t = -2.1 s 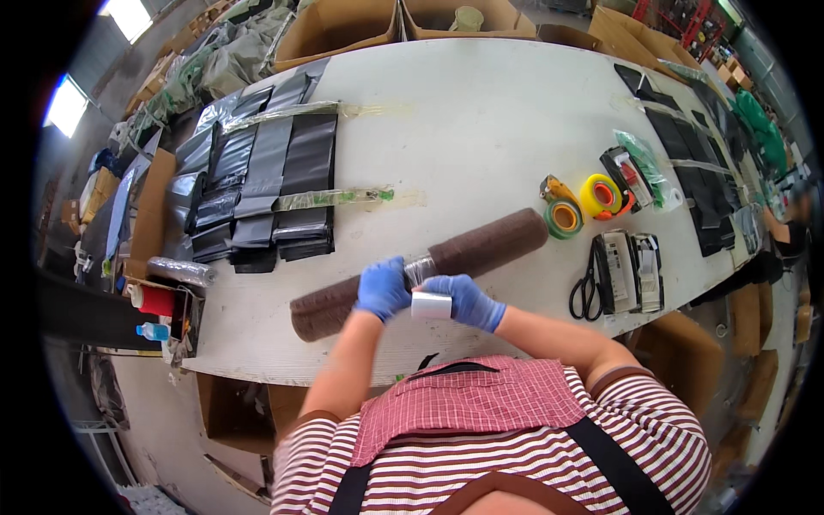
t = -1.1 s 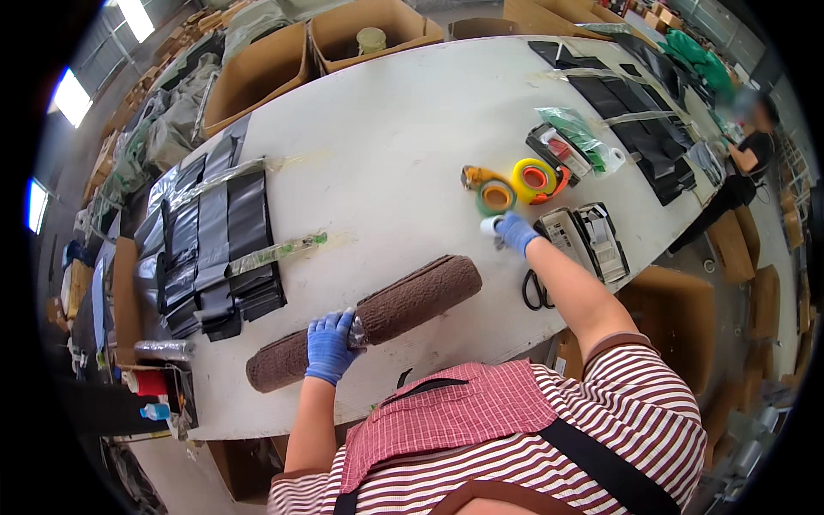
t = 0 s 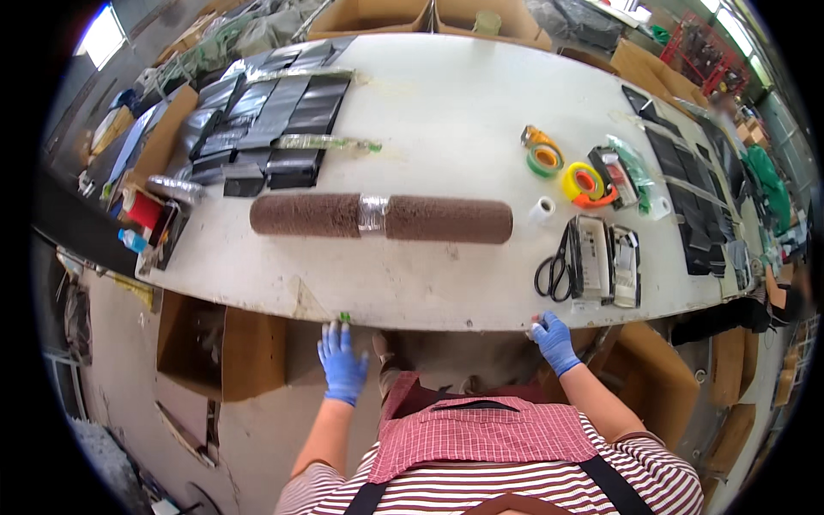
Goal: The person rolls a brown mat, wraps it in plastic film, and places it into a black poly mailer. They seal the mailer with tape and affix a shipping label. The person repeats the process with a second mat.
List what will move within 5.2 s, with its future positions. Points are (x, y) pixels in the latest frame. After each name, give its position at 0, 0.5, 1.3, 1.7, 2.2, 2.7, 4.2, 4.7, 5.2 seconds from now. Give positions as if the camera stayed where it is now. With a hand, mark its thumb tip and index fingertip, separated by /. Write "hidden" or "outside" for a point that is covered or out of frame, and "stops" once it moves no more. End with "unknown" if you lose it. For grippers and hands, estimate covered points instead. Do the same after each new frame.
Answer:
clear plastic bag: hidden hidden hidden hidden hidden hidden (533, 262) (521, 321) (412, 326)
left hand: (364, 353)/(343, 323) (457, 423)/(453, 413) (471, 435)/(468, 429) (471, 433)/(469, 428) (473, 429)/(470, 423) (490, 364)/(490, 356) (527, 293)/(528, 292) (506, 361)/(512, 358) (340, 356)/(336, 351)
right hand: (534, 324)/(533, 321) (530, 379)/(529, 378) (558, 279)/(565, 276) (563, 282)/(562, 281) (554, 282)/(553, 283) (563, 278)/(566, 277) (527, 284)/(528, 280) (531, 275)/(531, 271) (529, 288)/(530, 283)

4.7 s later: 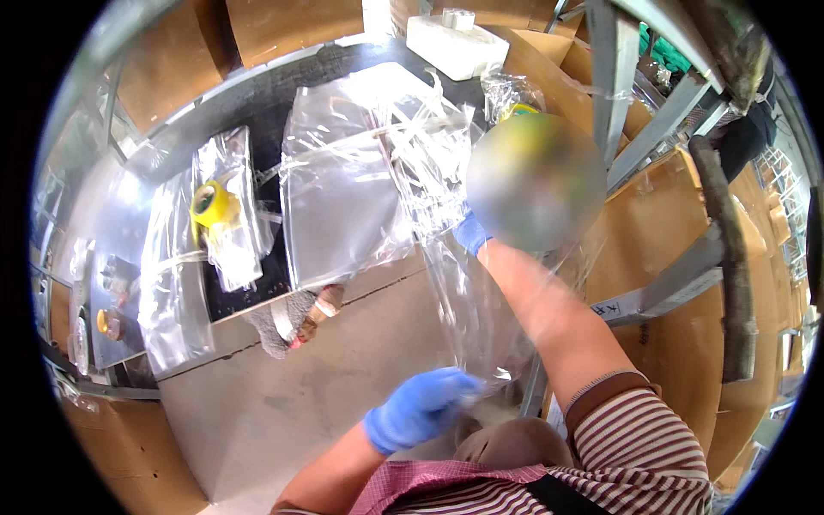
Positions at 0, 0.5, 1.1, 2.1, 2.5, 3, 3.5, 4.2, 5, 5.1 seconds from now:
clear plastic bag: (466, 290) (220, 388) (324, 471) hidden hidden hidden (101, 45) hidden hidden hidden
left hand: (466, 404)/(479, 392) (137, 468)/(135, 458) outside unknown
right hand: (450, 203)/(449, 198) (458, 228)/(457, 221) (471, 347)/(469, 331) unknown

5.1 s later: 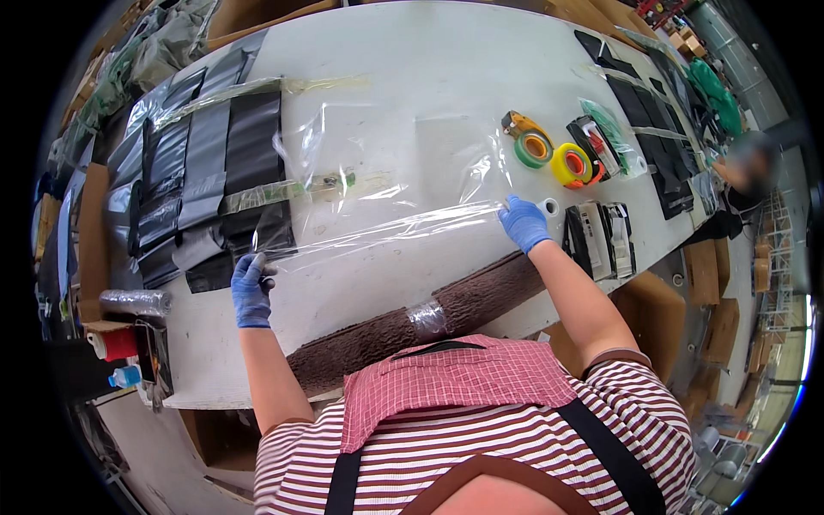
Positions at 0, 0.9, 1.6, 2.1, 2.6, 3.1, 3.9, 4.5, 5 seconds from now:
clear plastic bag: (390, 178) (371, 160) (308, 150) (339, 200) (365, 188) (358, 204) (345, 186) (345, 165) (361, 196)
left hand: (260, 254)/(260, 257) (247, 267)/(251, 273) (272, 274)/(275, 282) (314, 299)/(308, 298) (302, 296)/(299, 298) (306, 301)/(303, 302) (237, 283)/(248, 288) (256, 297)/(256, 298) (263, 314)/(267, 315)
right hand: (503, 211)/(509, 202) (538, 148)/(503, 156) (384, 56)/(384, 71) (265, 150)/(292, 115) (416, 69)/(427, 64) (334, 114)/(363, 112) (434, 40)/(434, 45) (523, 168)/(527, 167) (522, 198)/(522, 201)

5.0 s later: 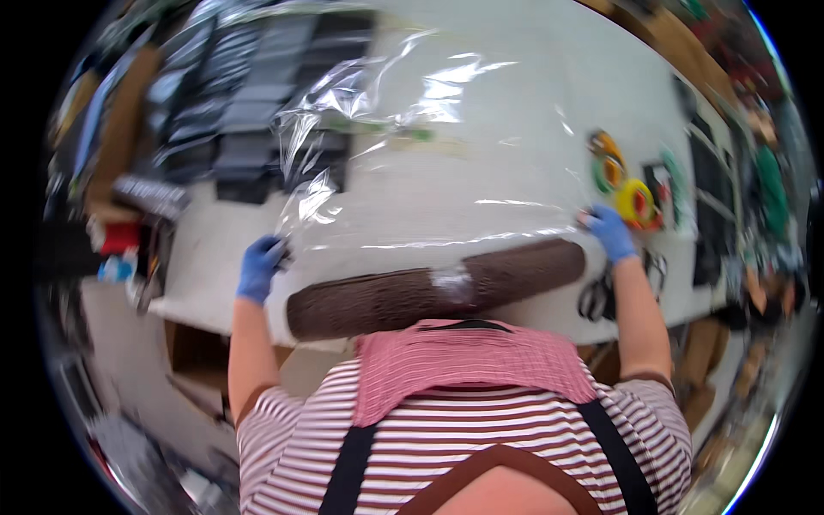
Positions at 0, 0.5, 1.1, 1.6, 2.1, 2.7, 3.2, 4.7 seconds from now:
rolled brown mat: (447, 286) (443, 295) (434, 294) (445, 304) (452, 303) (458, 287) (450, 269) (469, 280)
clear plastic bag: (431, 154) (464, 173) (422, 202) (427, 207) (444, 225) (462, 199) (460, 192) (463, 225)
left hand: (285, 243)/(289, 245) (288, 283)/(288, 280) (283, 307)/(283, 296) (288, 301)/(295, 297) (302, 306)/(307, 299) (298, 269)/(294, 283) (428, 293)/(446, 262) (356, 264)/(353, 261)
right hand: (582, 214)/(581, 217) (562, 248)/(558, 245) (552, 265)/(545, 256) (568, 276)/(559, 259) (570, 274)/(564, 279) (502, 303)/(509, 270) (489, 271)/(493, 234) (486, 280)/(475, 266)

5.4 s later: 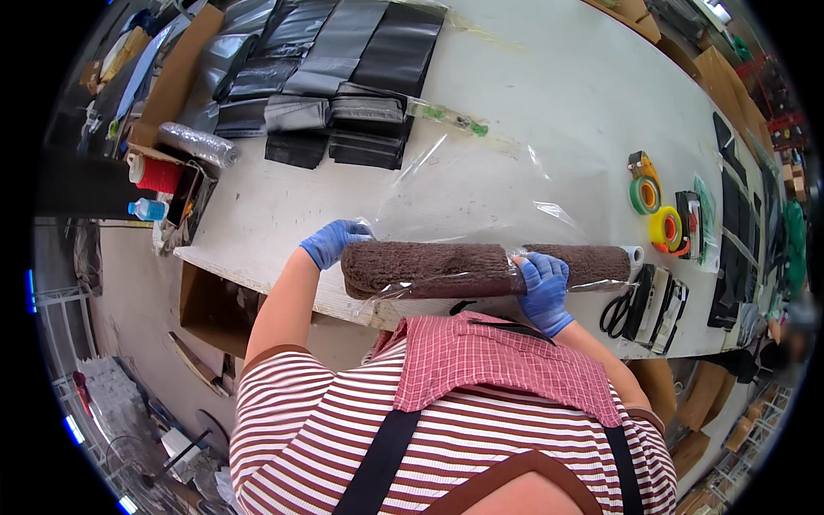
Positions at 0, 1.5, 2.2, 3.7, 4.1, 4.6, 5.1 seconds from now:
rolled brown mat: (507, 269) (508, 254) (503, 251) (492, 264) (498, 276) (490, 280) (501, 286)
clear plastic bag: (483, 212) (485, 216) (521, 219) (490, 246) (493, 254) (493, 257) (500, 261)
left hand: (370, 238)/(372, 238) (332, 236)/(330, 230) (447, 251)/(466, 216) (416, 267)/(422, 231) (376, 209)/(387, 186) (358, 230)/(364, 231) (332, 219)/(333, 219)
right hand: (517, 277)/(518, 259) (515, 275)/(517, 236) (521, 278)/(527, 233) (526, 296)/(523, 247) (498, 300)/(496, 258) (493, 292)/(491, 267) (487, 293)/(488, 267)

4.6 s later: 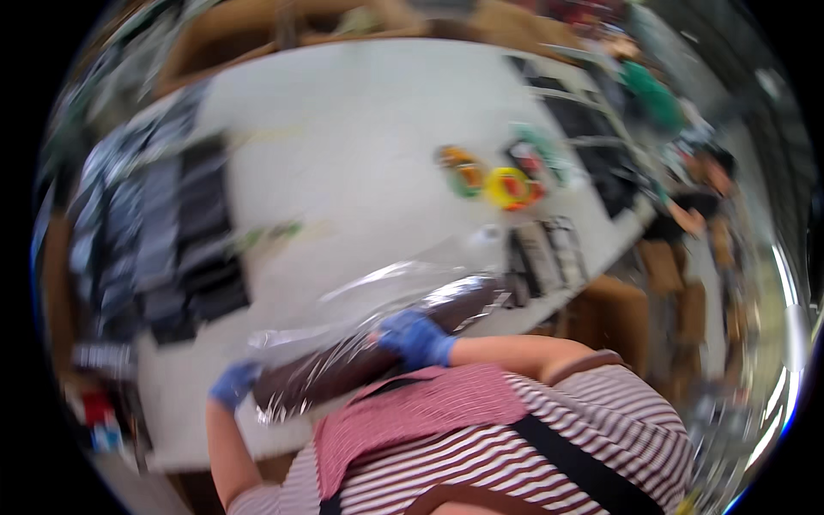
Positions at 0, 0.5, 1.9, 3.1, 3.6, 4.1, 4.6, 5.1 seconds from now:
rolled brown mat: (384, 346) (397, 345) (387, 342) (376, 337) (374, 337) (375, 337) (374, 337) (367, 331)
left hand: (262, 370)/(268, 367) (238, 372)/(239, 372) (300, 407)/(275, 379) (299, 391)/(282, 347) stops
right hand: (393, 353)/(376, 337) (390, 357)/(374, 337) (464, 325)/(449, 297) (369, 300)/(360, 297) (363, 299)/(361, 292) (366, 296)/(364, 293) (362, 294)/(358, 291) (342, 273)/(339, 270)

